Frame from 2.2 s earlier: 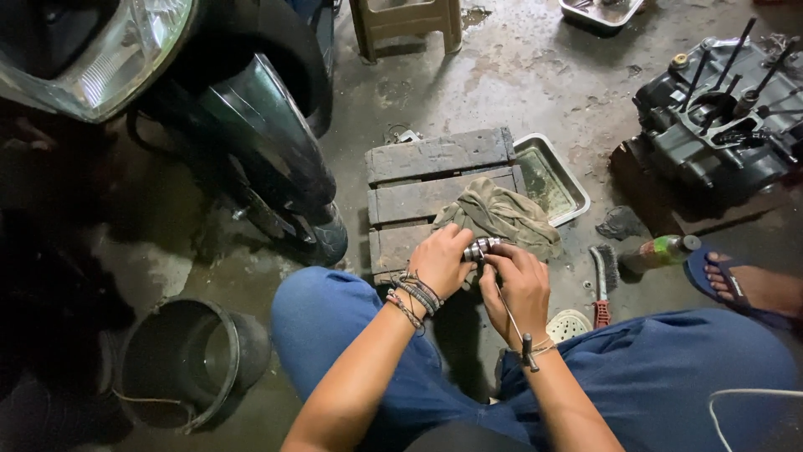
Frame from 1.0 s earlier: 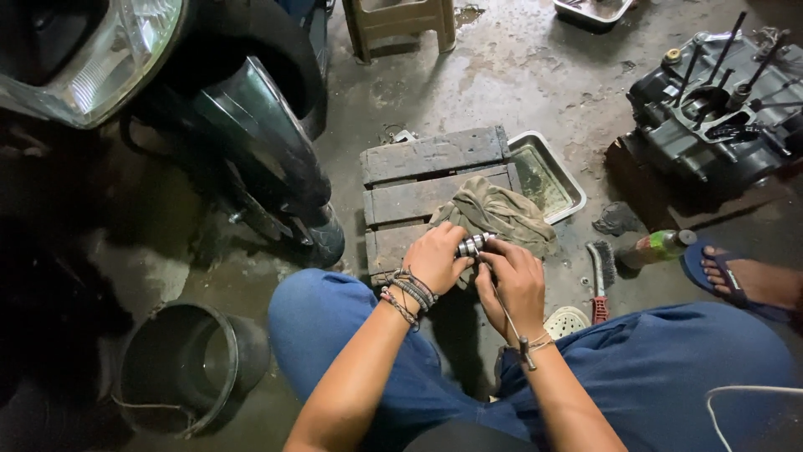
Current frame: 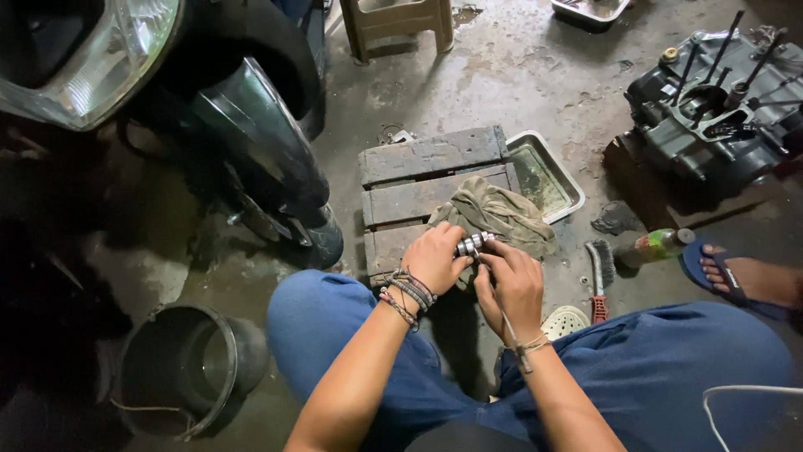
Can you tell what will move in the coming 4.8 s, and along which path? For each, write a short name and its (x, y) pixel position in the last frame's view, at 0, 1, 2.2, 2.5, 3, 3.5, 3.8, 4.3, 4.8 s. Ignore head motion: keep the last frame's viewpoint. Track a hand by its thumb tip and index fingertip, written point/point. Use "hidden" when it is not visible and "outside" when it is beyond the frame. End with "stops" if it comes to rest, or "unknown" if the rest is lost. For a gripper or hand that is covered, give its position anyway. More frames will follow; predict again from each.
metal T-handle wrench: (504, 315) (505, 312) (486, 361) (484, 368) (500, 335) (516, 305) (560, 271) (545, 282) (521, 290)
right hand: (481, 265)/(478, 259) (481, 261)/(479, 254) (458, 321)/(468, 331) (479, 318)/(488, 319) (491, 322)/(497, 324) (533, 290)/(535, 295) (578, 259)/(584, 259) (525, 257)/(525, 219) (499, 257)/(490, 235)

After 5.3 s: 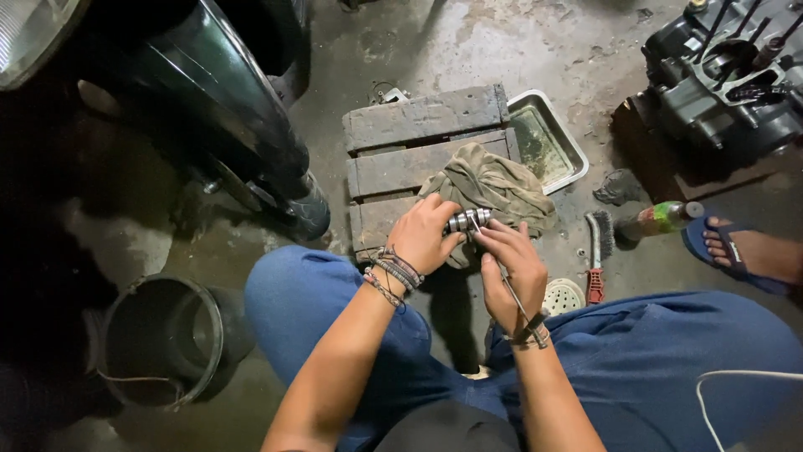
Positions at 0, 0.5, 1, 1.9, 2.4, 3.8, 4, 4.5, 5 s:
right hand: (485, 249)/(474, 233) (480, 252)/(466, 244) stops

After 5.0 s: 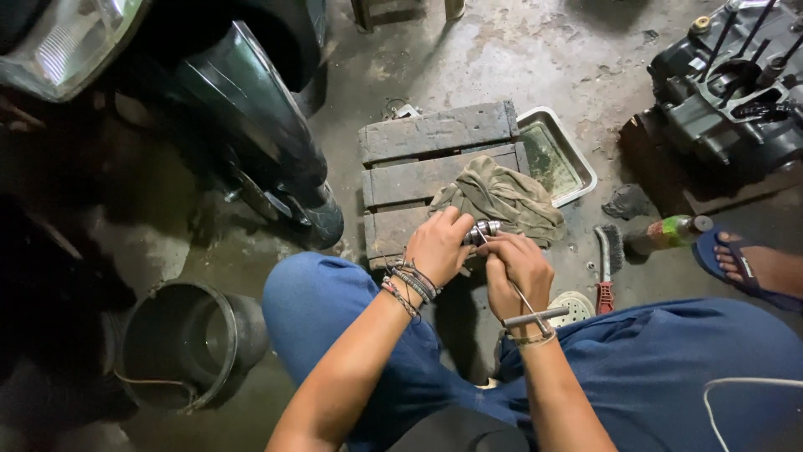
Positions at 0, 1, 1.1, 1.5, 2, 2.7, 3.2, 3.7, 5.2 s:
metal T-handle wrench: (521, 293) (507, 302) (507, 304) (500, 299) (504, 295) (512, 293) (517, 295) (516, 291) (513, 299)

